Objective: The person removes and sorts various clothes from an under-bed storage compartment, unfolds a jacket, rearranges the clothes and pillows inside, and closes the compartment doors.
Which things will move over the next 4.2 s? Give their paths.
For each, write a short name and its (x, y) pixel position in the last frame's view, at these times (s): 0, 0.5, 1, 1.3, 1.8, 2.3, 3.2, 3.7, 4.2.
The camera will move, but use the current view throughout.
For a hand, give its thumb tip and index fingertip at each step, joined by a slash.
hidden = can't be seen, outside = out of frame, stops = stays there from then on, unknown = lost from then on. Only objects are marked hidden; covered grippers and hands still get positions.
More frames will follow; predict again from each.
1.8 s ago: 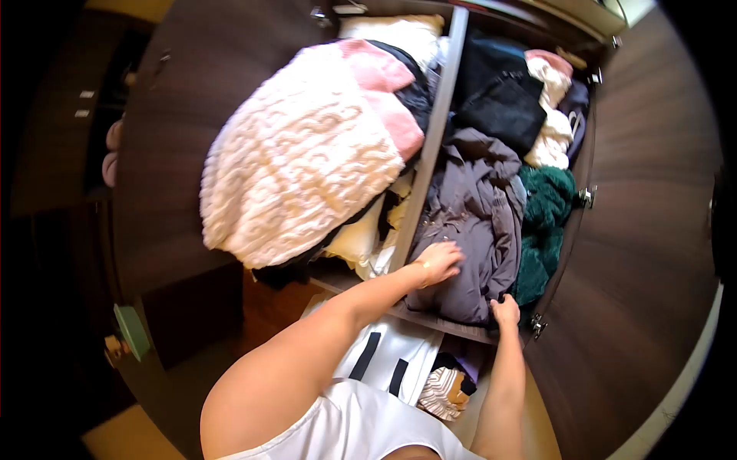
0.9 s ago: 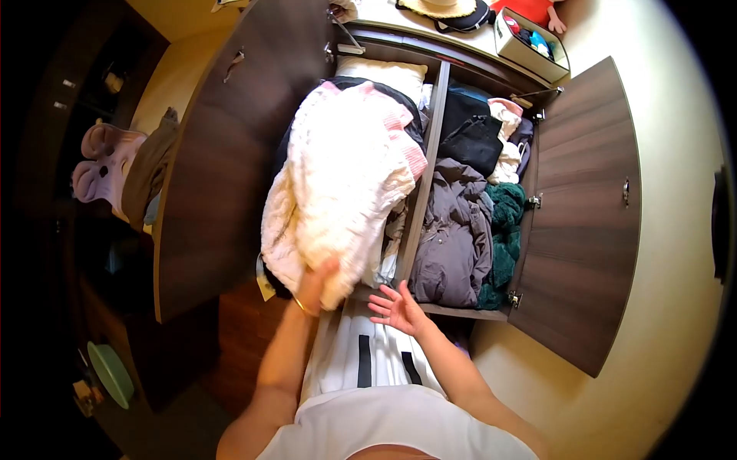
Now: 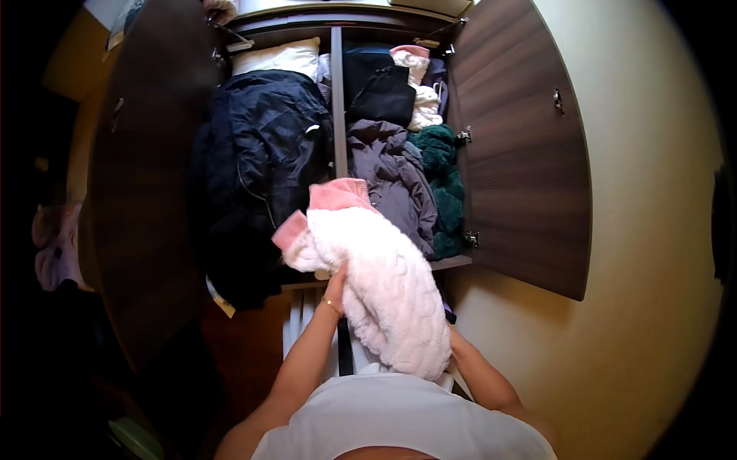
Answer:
white fleece garment with pink cuffs: (378, 276) (450, 169) (426, 155) (420, 154) (405, 157) (432, 174) stops
black satin jacket: (263, 167) (263, 167) (263, 167) (263, 167) (254, 173) (267, 184) (342, 247) (455, 174) (388, 102)
left hand: (346, 260)/(362, 256) (424, 168)/(395, 146) (477, 329)/(489, 317) (447, 264)/(452, 253) (267, 265)/(234, 247) (306, 277)/(300, 265) (252, 306)/(282, 322) (359, 75)/(392, 73) (349, 153)/(338, 149)
right hand: (421, 300)/(404, 295) (488, 231)/(478, 224) (441, 216)/(458, 194) (443, 151)/(462, 134) (410, 161)/(423, 146) (345, 263)/(336, 272) (413, 311)/(404, 285) (543, 281)/(528, 236) (408, 202)/(413, 176)

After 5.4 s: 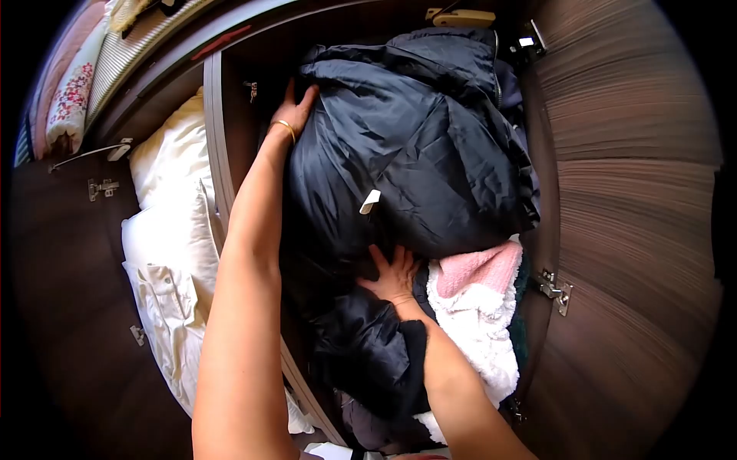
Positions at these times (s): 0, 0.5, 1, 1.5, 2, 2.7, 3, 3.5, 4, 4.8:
black satin jacket: (391, 201) (386, 200) (370, 216) (392, 363) (386, 334) (365, 344) stops
cream white shirt: (167, 322) (167, 322) (167, 322) (167, 322) (167, 322) (167, 322) (203, 344) (198, 435) outside outside
left hand: (316, 87)/(290, 76) (471, 221)/(519, 186) (407, 89)/(403, 54) (413, 417)/(410, 389) (391, 387)/(398, 364) (301, 451)/(286, 446) (222, 434)/(195, 423) outside outside outside
right hand: (358, 280)/(368, 244) (354, 283)/(365, 244) (356, 278)/(363, 240) (436, 361)/(445, 338) (468, 350)/(481, 334) (412, 415)/(423, 402) (372, 459)/(371, 451) outside outside unknown

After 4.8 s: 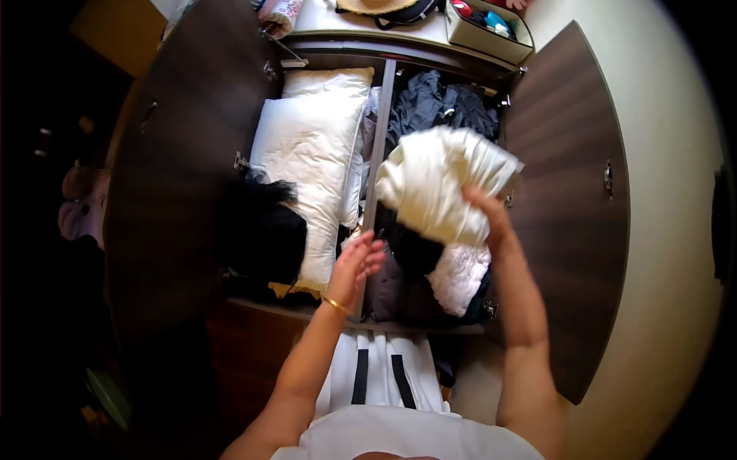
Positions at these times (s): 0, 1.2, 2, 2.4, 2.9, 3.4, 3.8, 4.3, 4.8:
cream white shirt: (443, 184) (398, 114) (423, 101) (436, 113) (428, 102) (416, 102) (412, 118) (410, 134) (410, 134)
black fuzzy garment: (263, 230) (263, 230) (263, 230) (263, 230) (263, 230) (263, 230) (263, 230) (263, 230) (273, 207)
left hand: (360, 243)/(370, 236) (265, 243)/(237, 250) (332, 207)/(304, 175) (333, 207)/(306, 179) (341, 146)/(317, 122) unknown
right hand: (469, 191)/(461, 178) (395, 233)/(387, 216) (399, 120)/(395, 113) (398, 136)/(403, 134) (397, 123)/(396, 110) (419, 95)/(423, 82) (407, 124)/(418, 114) (406, 208)/(412, 194) (331, 287)/(334, 274)

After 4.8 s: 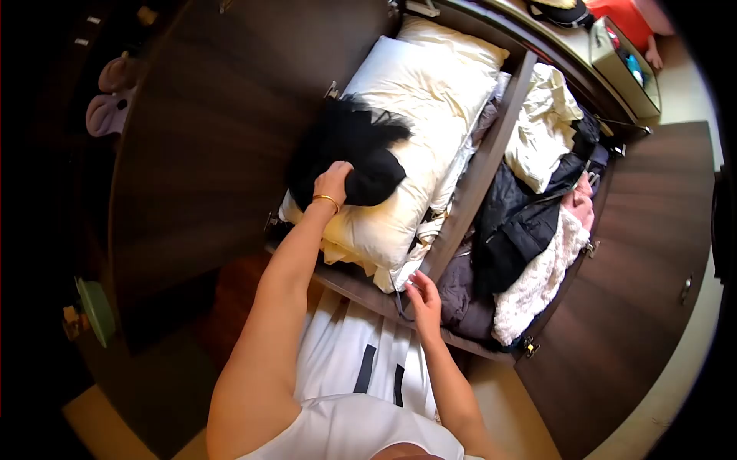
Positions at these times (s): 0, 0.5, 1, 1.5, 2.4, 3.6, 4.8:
black fuzzy garment: (348, 155) (432, 312) (595, 140) (567, 126) stops
left hand: (342, 179)/(351, 167) (447, 399)/(474, 365) (384, 387)/(398, 369) (302, 333)/(294, 332) (377, 431)/(367, 409) (378, 407)/(381, 393) (456, 185)/(455, 187)
right hand: (411, 287)/(416, 271) (470, 342)/(459, 339) (642, 286)/(648, 269) (603, 433)/(630, 430) (615, 421)/(616, 425) (614, 423)/(620, 423) (606, 425)/(609, 432)

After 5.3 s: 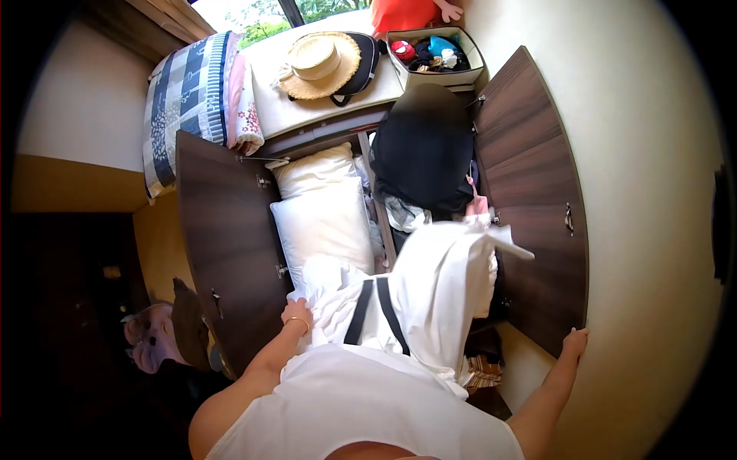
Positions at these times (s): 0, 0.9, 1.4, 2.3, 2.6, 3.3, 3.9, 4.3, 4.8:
left hand: (306, 310)/(303, 303) (341, 284)/(333, 284) (343, 305)/(338, 303) (364, 270)/(362, 273) (347, 164)/(348, 167) (337, 131)/(340, 134) (336, 135)/(339, 137) (327, 139)/(336, 138) (331, 142)/(337, 138)
right hand: (576, 328)/(583, 333) (537, 206)/(537, 190) (417, 216)/(406, 223) (479, 159)/(476, 151) (424, 110)/(422, 112) (410, 111)/(408, 114) stops

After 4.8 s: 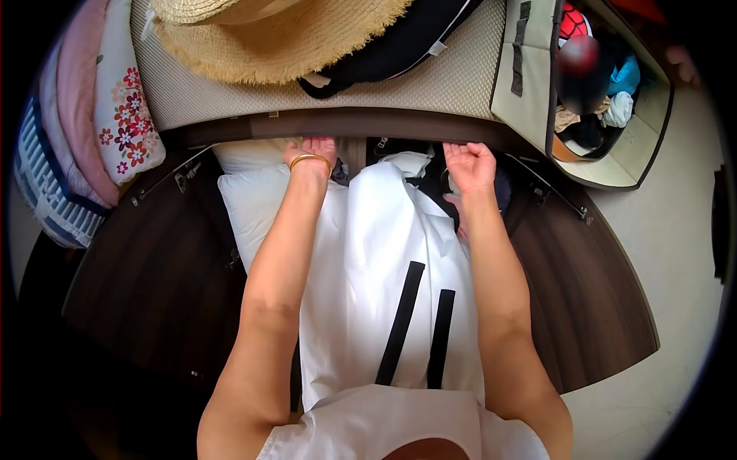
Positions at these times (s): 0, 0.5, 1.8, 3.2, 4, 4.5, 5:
left hand: (293, 139)/(307, 124) (387, 161)/(375, 133) (417, 148)/(417, 137) (405, 122)/(414, 122) (406, 122)/(416, 123) (329, 338)/(322, 368) (326, 406)/(320, 420)
right hand: (469, 143)/(466, 129) (463, 143)/(462, 129) (462, 143)/(461, 128) (493, 151)/(462, 133) (499, 160)/(493, 151) (547, 336)/(555, 327) (590, 380)/(610, 380)

